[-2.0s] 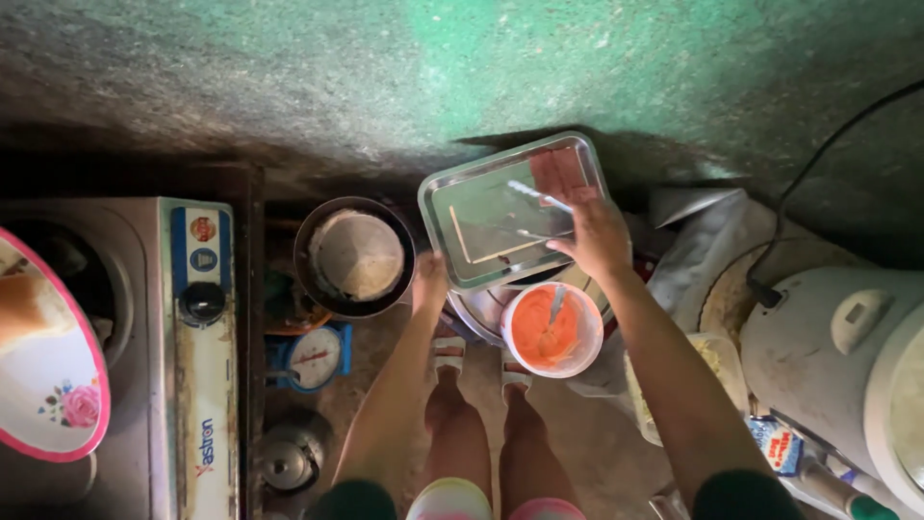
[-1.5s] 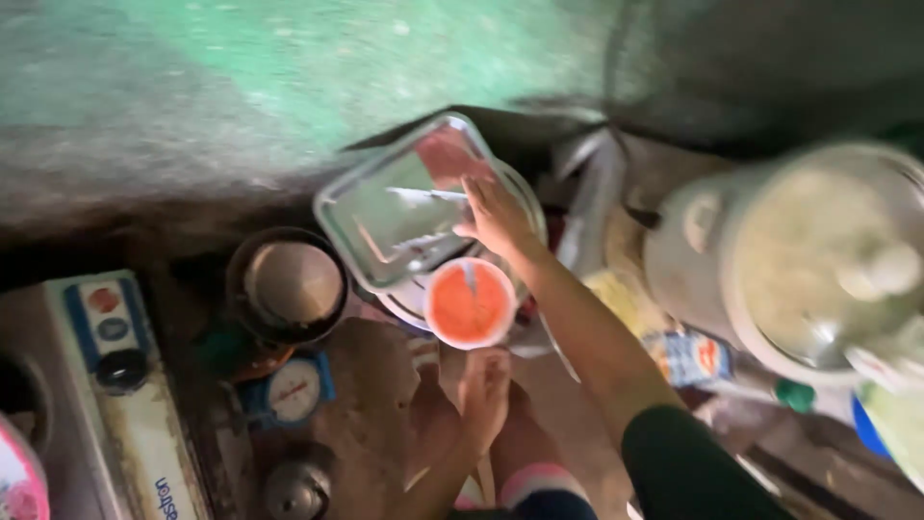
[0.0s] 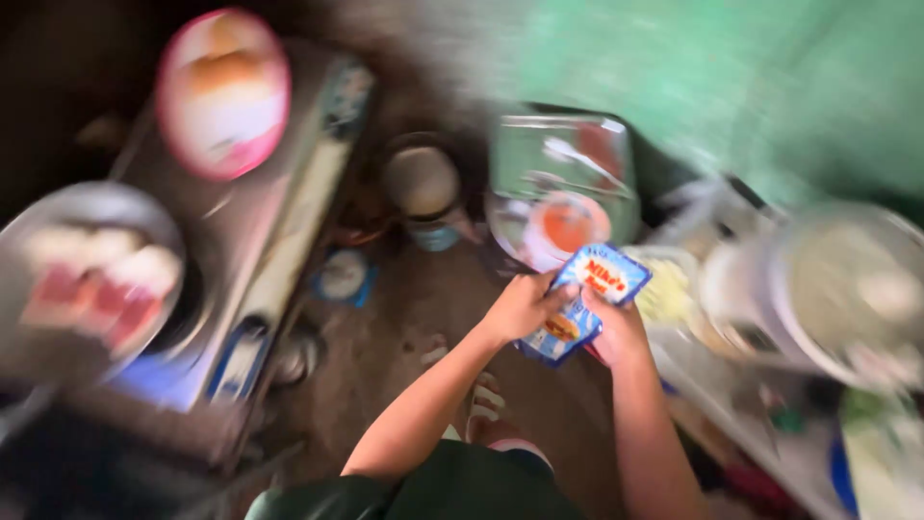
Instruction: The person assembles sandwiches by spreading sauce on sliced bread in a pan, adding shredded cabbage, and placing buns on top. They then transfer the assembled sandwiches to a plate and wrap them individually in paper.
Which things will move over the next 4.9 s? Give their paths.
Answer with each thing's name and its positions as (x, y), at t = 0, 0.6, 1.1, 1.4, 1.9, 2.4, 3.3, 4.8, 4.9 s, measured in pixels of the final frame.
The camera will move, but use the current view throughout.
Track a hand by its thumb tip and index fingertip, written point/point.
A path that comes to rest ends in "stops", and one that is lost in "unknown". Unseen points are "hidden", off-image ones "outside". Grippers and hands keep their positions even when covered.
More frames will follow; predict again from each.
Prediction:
blue mayonnaise pouch: (583, 300) (36, 252) (7, 259) (19, 275) outside outside outside (42, 293) (52, 298)
left hand: (576, 291)/(571, 276) (168, 274)/(137, 285) (112, 306)/(75, 299) (111, 306)/(84, 303) (119, 301)/(97, 300) (120, 302)/(99, 299) (120, 306)/(102, 303) (120, 330)/(106, 324) (120, 328)/(105, 322)
right hand: (587, 291)/(590, 269) (55, 218)/(50, 231) (14, 263)/(42, 236) (38, 267)/(36, 257) (10, 263)/(13, 260) (62, 296)/(27, 279) (47, 262)/(36, 251) (69, 274)/(70, 275) (81, 278)/(81, 279)

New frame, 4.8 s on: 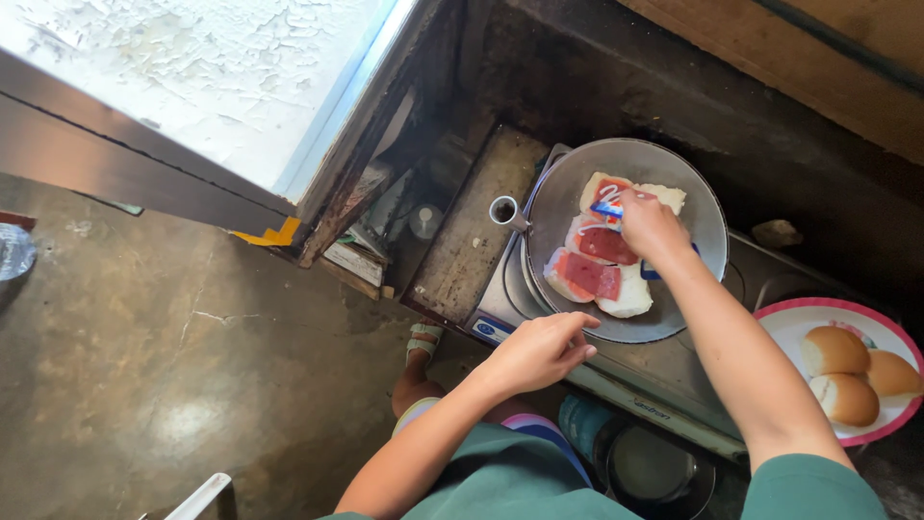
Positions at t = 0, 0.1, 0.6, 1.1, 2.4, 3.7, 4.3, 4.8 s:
blue mayonnaise pouch: (624, 224) (617, 229) (623, 234) (620, 244) (609, 253) (618, 279) (660, 303) (725, 511)
left hand: (591, 353)/(596, 326) (593, 353)/(599, 327) (593, 356)/(597, 329) (598, 359)/(600, 331) (575, 361)/(579, 336) (562, 329)/(564, 305) (558, 344)/(567, 323) (650, 502)/(682, 460)
right hand: (629, 212)/(626, 204) (622, 219)/(618, 210) (630, 223)/(627, 215) (628, 231)/(622, 222) (615, 245)/(608, 228) (618, 270)/(621, 259) (650, 269)/(662, 267) (732, 480)/(721, 450)

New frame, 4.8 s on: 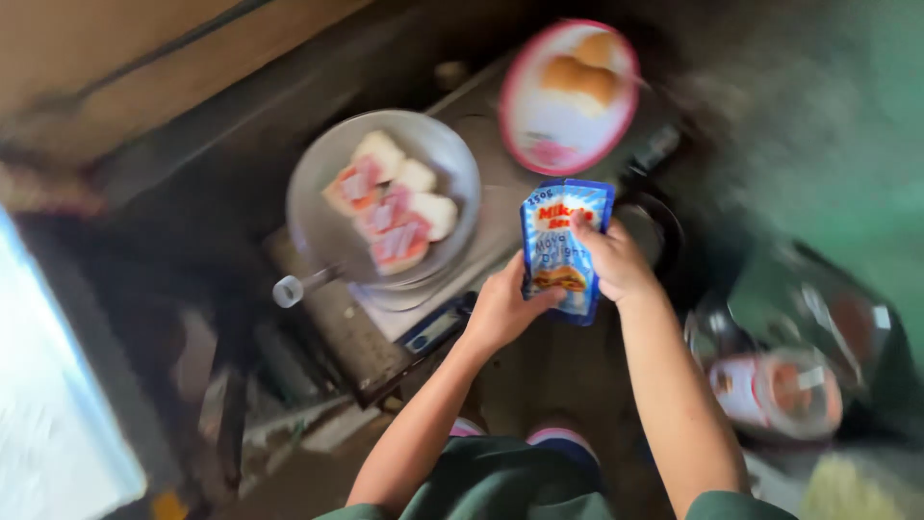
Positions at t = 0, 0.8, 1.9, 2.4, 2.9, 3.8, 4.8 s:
metal tongs: (820, 321) (820, 321) (820, 321) (822, 335) outside (565, 201) (440, 174)
blue mayonnaise pouch: (563, 248) outside outside outside outside hidden hidden
plastic tub of shredded cabbage: (852, 491) (852, 491) (775, 419) (811, 329) (818, 284) (499, 209) (384, 201)
left hand: (562, 294)/(545, 252) outside (709, 402)/(700, 387) (747, 325)/(730, 312) (754, 296)/(731, 283) (484, 245)/(461, 235) (375, 248)/(381, 247)
right hand: (578, 220)/(562, 213) outside (855, 418)/(870, 422) (827, 351)/(849, 331) outside (606, 228)/(632, 181) (487, 182)/(479, 129)

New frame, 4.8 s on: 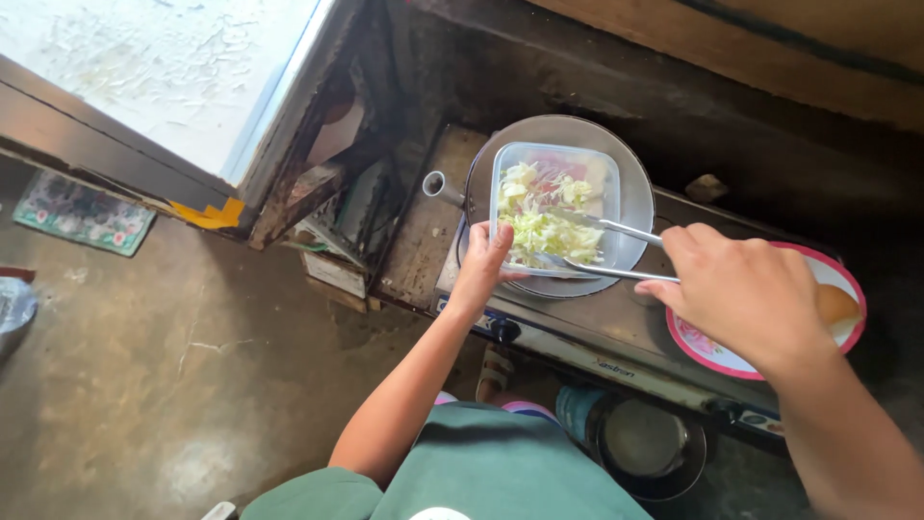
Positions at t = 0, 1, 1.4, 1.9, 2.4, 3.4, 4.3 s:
metal tongs: (614, 248) (637, 197) (624, 164) (586, 157) (579, 142) (603, 154) (573, 238)
plastic tub of shredded cabbage: (554, 211) (520, 213) (511, 220) (500, 229) (489, 233) (479, 237) (520, 217)
left hand: (505, 226)/(506, 227) (476, 226)/(479, 234) (473, 236)/(470, 242) (461, 250)/(460, 255) (452, 256)/(452, 260) (440, 261)/(442, 265) (483, 236)/(478, 236)
right hand: (635, 296)/(681, 260) (678, 219)/(699, 206) (658, 178)/(680, 169) (623, 154)/(629, 143) (625, 123)/(620, 127) (638, 165)/(658, 151) (611, 252)/(629, 231)

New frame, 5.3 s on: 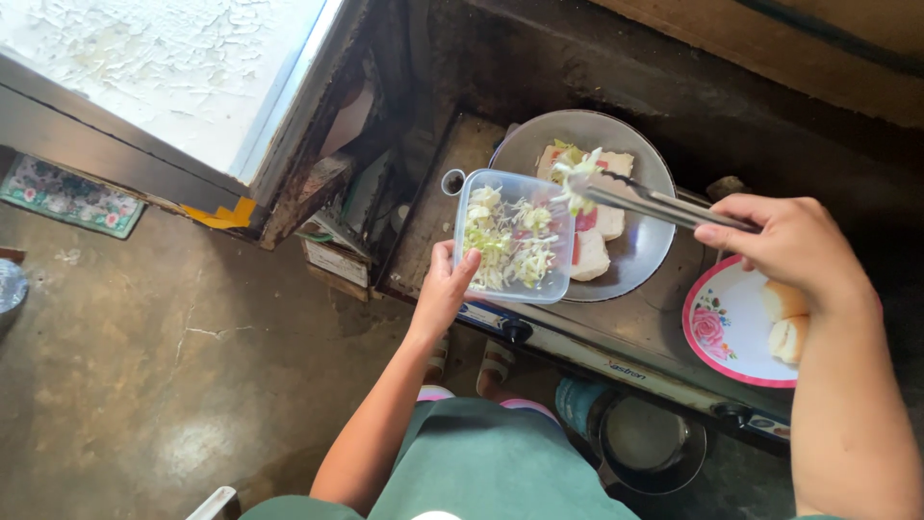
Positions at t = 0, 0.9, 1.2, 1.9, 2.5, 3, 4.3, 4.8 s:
metal tongs: (657, 205) (609, 202) (619, 213) (618, 233) (557, 270) (600, 265) (601, 255) (630, 257)
plastic tub of shredded cabbage: (514, 235) (487, 251) (489, 251) (500, 249) (524, 250) (510, 249) (467, 255) (469, 263)
left hand: (474, 251)/(469, 246) (450, 267)/(441, 259) (449, 265)/(443, 259) (457, 264)/(455, 258) (474, 265)/(479, 260) (460, 262)/(466, 261) (414, 265)/(425, 261) (415, 265)/(429, 262)
right hand: (700, 238)/(706, 225) (638, 224)/(665, 206) (645, 233)/(673, 224) (668, 261)/(677, 236) (597, 296)/(621, 280) (652, 291)/(664, 270) (633, 275)/(655, 269) (656, 292)/(678, 284)

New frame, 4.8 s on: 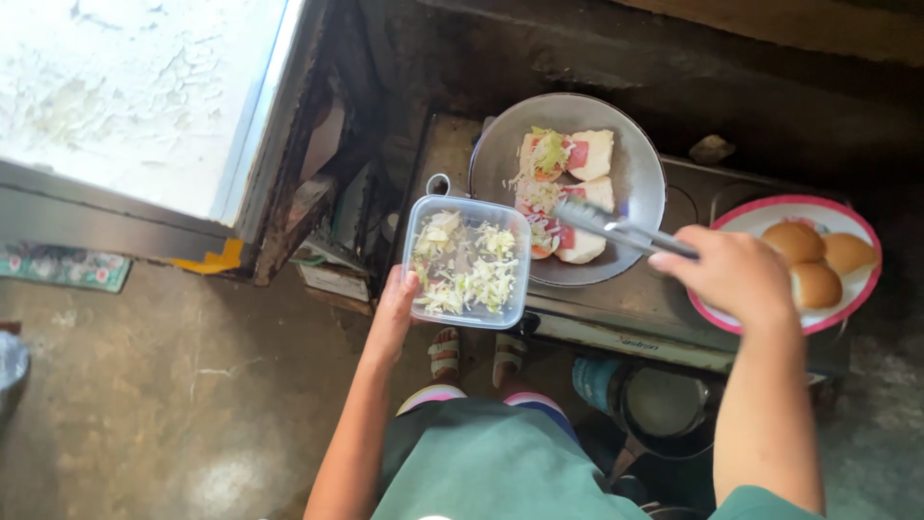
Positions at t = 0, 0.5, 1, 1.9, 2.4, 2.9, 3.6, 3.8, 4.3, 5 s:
metal tongs: (624, 231) (592, 198) (583, 187) (556, 261) (631, 344) outside outside outside outside outside
plastic tub of shredded cabbage: (465, 263) (506, 292) (464, 288) (492, 273) (556, 321) outside outside outside outside outside
left hand: (411, 274)/(424, 268) (454, 282)/(463, 284) (416, 286)/(428, 285) (446, 272)/(454, 274) (502, 303)/(509, 287) (653, 470)/(648, 454) outside outside outside outside
right hand: (655, 262)/(676, 250) (618, 234)/(647, 222) (614, 203)/(633, 193) (610, 286)/(621, 255) (659, 406)/(680, 370) outside outside outside outside outside

